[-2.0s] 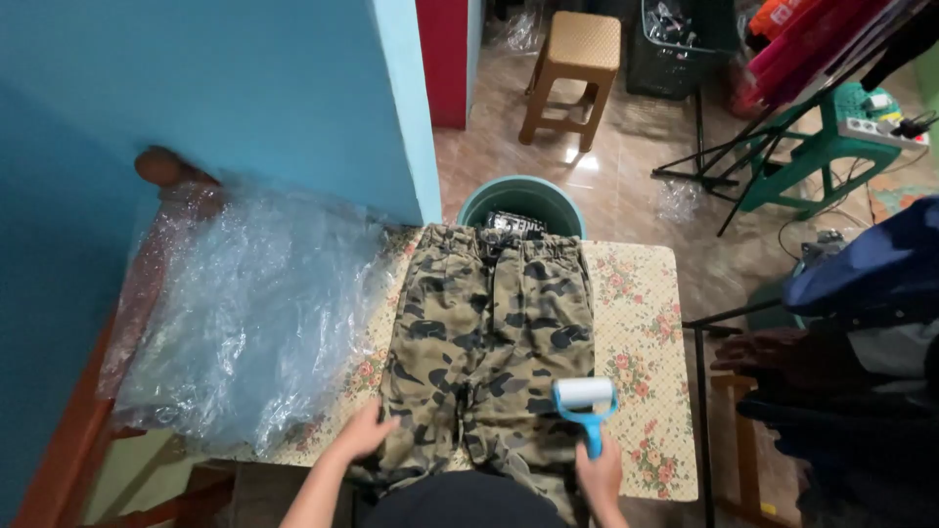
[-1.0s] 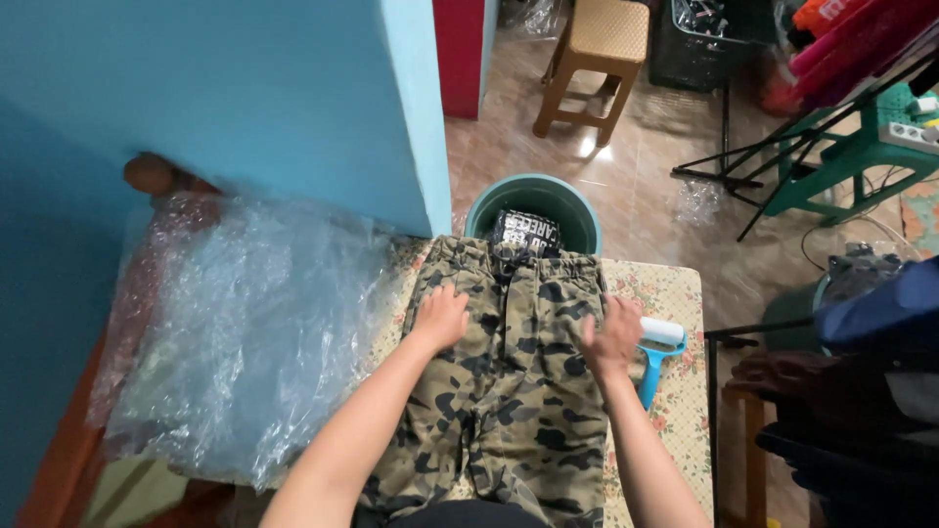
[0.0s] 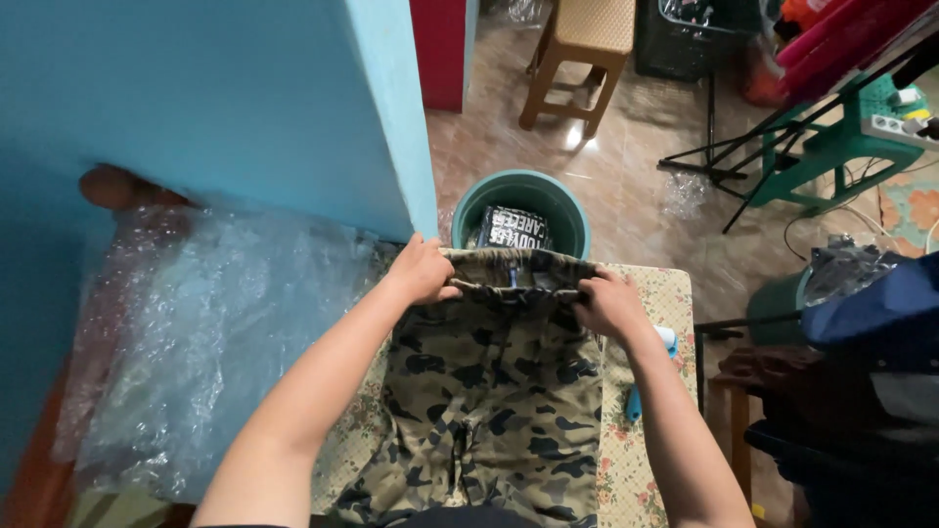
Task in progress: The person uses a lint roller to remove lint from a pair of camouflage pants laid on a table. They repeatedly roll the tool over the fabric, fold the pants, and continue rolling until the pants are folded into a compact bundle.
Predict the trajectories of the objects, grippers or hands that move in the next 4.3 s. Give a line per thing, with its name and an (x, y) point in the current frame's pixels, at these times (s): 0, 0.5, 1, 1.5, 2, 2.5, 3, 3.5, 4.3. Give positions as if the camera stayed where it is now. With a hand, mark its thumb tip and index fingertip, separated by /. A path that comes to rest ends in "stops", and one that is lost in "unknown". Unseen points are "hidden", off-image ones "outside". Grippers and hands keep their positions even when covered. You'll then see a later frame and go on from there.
camouflage pants: (496, 374) (495, 403) (493, 419) (511, 438) (530, 439) (527, 348) (495, 347) (491, 364) (482, 358)
left hand: (454, 293)/(440, 282) (446, 296)/(422, 281) (426, 282)/(412, 256) (556, 359)/(521, 308) (533, 375)/(548, 342) (531, 192)/(454, 133) (453, 455)/(440, 427) (467, 420)/(458, 424) (456, 416)/(462, 402)
right hand: (576, 309)/(581, 297) (632, 319)/(651, 305) (659, 340)/(663, 324) (557, 336)/(568, 304) (570, 371)/(613, 320) (569, 363)/(602, 317) (525, 435)/(541, 419) (472, 466)/(470, 445) (480, 398)/(484, 397)

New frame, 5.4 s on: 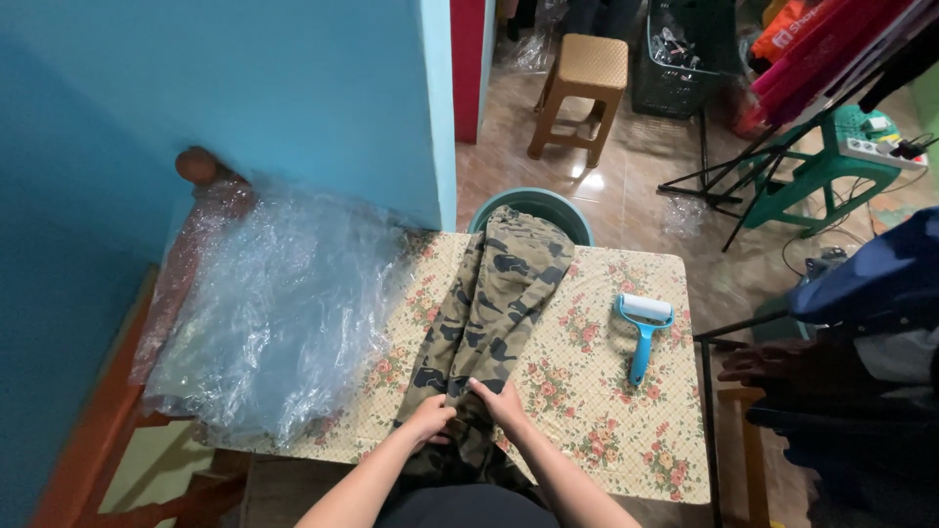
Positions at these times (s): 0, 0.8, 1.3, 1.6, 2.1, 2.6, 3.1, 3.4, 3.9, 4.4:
camouflage pants: (491, 323) (525, 334) (516, 330) (516, 331) (515, 326) (507, 332) (514, 338) (531, 343) (517, 338) (516, 338)
left hand: (452, 412)/(462, 407) (509, 407)/(514, 394) (467, 411)/(483, 392) (472, 391)/(483, 387) (473, 420)/(478, 404) (458, 405)/(445, 424) (469, 414)/(460, 410) (498, 420)/(499, 419) (474, 400)/(473, 380) (462, 360)/(463, 362)
right hand: (472, 379)/(482, 366) (545, 378)/(555, 380) (513, 419)/(517, 396) (506, 425)/(506, 417) (499, 413)/(500, 405) (495, 424)/(511, 410) (508, 396)/(516, 391) (546, 399)/(555, 396) (533, 393)/(531, 393) (539, 377)/(540, 369)

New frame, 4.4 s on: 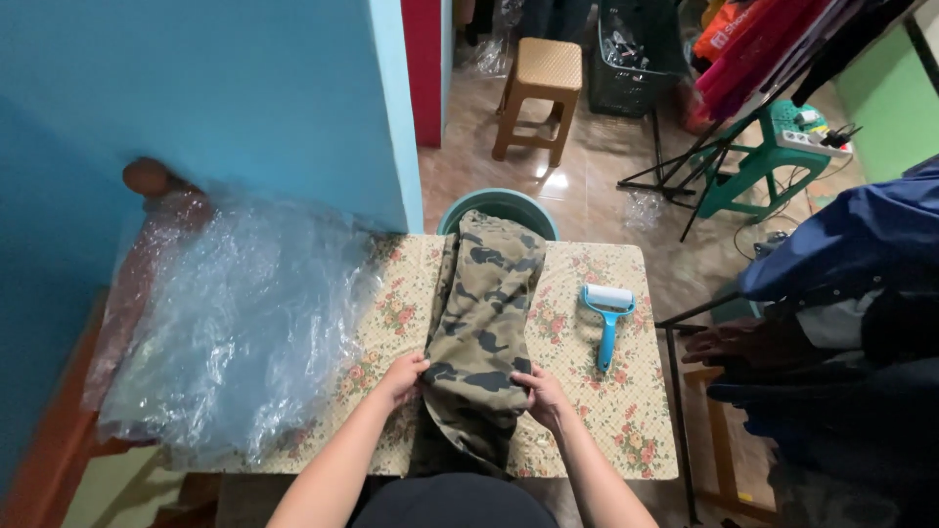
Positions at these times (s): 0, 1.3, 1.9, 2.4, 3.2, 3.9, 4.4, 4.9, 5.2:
left hand: (432, 360)/(433, 363) (463, 289)/(452, 306) (448, 279)/(434, 296) (442, 370)/(434, 381) (436, 379)/(435, 378) (433, 405)/(436, 406) (415, 412)/(422, 402) (432, 443)/(437, 441) (400, 455)/(408, 461)
right hand: (507, 370)/(508, 362) (503, 266)/(515, 272) (540, 295)/(559, 296) (514, 334)/(524, 326) (497, 378)/(496, 381) (503, 393)/(503, 390) (479, 435)/(489, 441) (493, 464)/(491, 467) (506, 473)/(523, 474)

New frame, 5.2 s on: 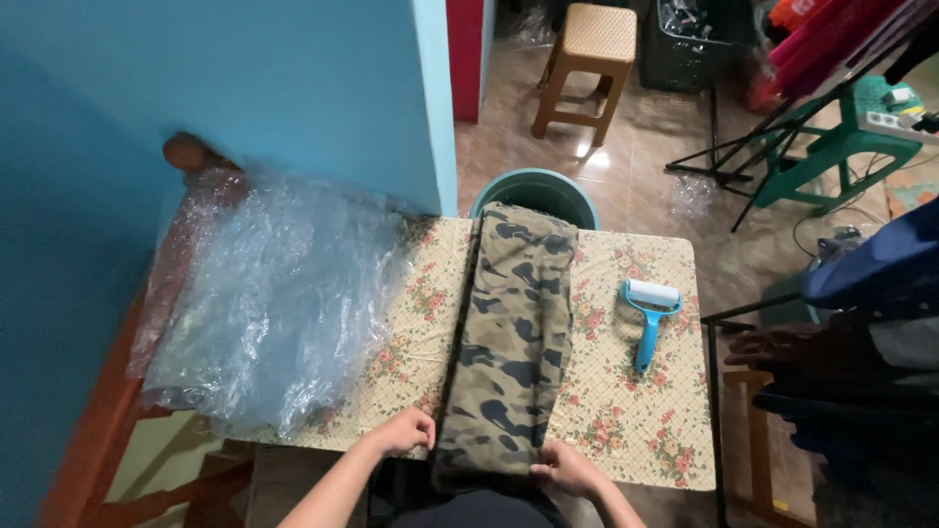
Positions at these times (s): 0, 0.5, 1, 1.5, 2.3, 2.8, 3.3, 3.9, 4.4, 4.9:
camouflage pants: (509, 345) (513, 337) (510, 334) (511, 333) (507, 333) (503, 337) (501, 329) (506, 326) (506, 324) (510, 333)
left hand: (425, 442)/(433, 448) (474, 365)/(458, 348) (473, 362)/(466, 352) (479, 341)/(464, 331) (463, 344)/(458, 340) (449, 398)/(435, 395) (459, 353)/(454, 361) stops
right hand: (530, 469)/(548, 472) (526, 371)/(550, 367) (536, 356)/(547, 348) (560, 319)/(562, 318) (551, 340)/(555, 336) (546, 389)/(542, 368) (536, 355)/(534, 341) (575, 370)/(570, 357) (559, 379)/(574, 340) (591, 370)/(590, 354)

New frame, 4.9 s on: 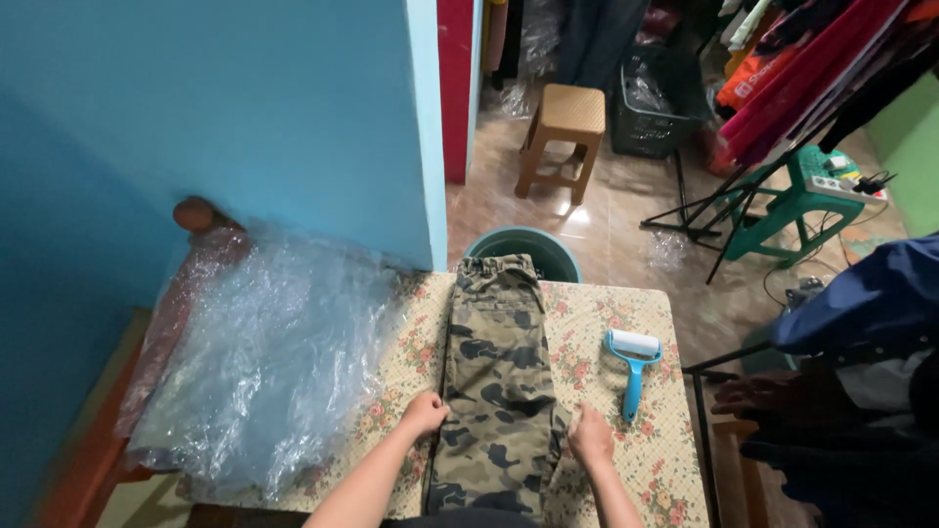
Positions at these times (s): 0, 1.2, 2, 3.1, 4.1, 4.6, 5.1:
camouflage pants: (497, 384) (496, 402) (489, 401) (485, 406) (482, 404) (490, 403) (491, 391)
blue lint roller: (634, 361) (634, 361) (517, 371) (479, 317) (489, 336) (516, 329) (496, 436)
left hand: (448, 407)/(438, 413) (448, 408)/(439, 414) (448, 411)/(439, 422) (448, 437)/(438, 439) (449, 445)/(438, 448) stops
right hand: (578, 419)/(576, 404) (607, 397)/(640, 378) (518, 405)/(524, 390) (478, 344)/(488, 336) (484, 369)/(496, 363) (513, 354)/(524, 352) (488, 475)/(506, 464)

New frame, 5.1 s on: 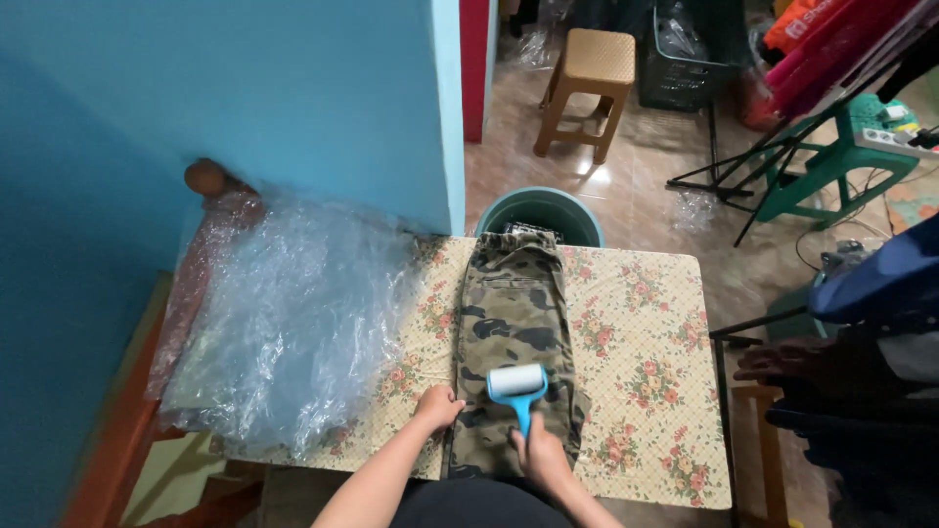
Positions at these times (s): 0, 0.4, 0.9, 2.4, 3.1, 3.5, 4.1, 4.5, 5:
blue lint roller: (519, 397) (563, 304) (543, 388) (499, 384) (495, 348) (515, 324) (569, 350) (572, 304) (558, 314)
left hand: (465, 405)/(454, 408) (466, 400)/(456, 404) (466, 399)/(451, 406) (466, 404)/(453, 410) (461, 413)/(447, 424) (461, 418)/(447, 422) (459, 405)/(452, 413) (477, 368)/(462, 365) (466, 403)/(455, 395)
right hand: (511, 433)/(529, 423) (549, 322)/(563, 319) (537, 419)/(551, 400) (504, 419)/(512, 409) (487, 382)/(501, 370) (518, 354)/(528, 350) (555, 376)/(564, 387) (564, 330)/(573, 343) (549, 334)/(559, 339)

